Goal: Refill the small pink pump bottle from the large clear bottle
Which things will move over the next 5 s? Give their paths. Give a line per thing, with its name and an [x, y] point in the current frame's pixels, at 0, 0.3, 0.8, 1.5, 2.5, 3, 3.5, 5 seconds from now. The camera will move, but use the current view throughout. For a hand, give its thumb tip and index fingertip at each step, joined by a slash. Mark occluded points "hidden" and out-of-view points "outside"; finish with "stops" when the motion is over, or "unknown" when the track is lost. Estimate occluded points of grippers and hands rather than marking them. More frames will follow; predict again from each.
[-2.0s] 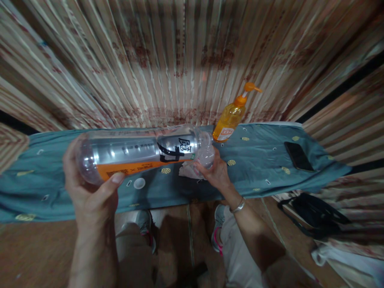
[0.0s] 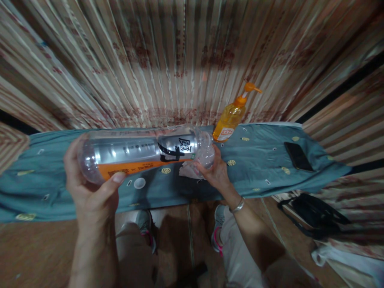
left hand: [131, 175]/[84, 138] [132, 176]/[83, 138] [132, 175]/[83, 138] [131, 174]/[84, 136] [130, 184]/[85, 139] [133, 188]/[85, 139] [127, 180]/[85, 134] [128, 179]/[86, 133]

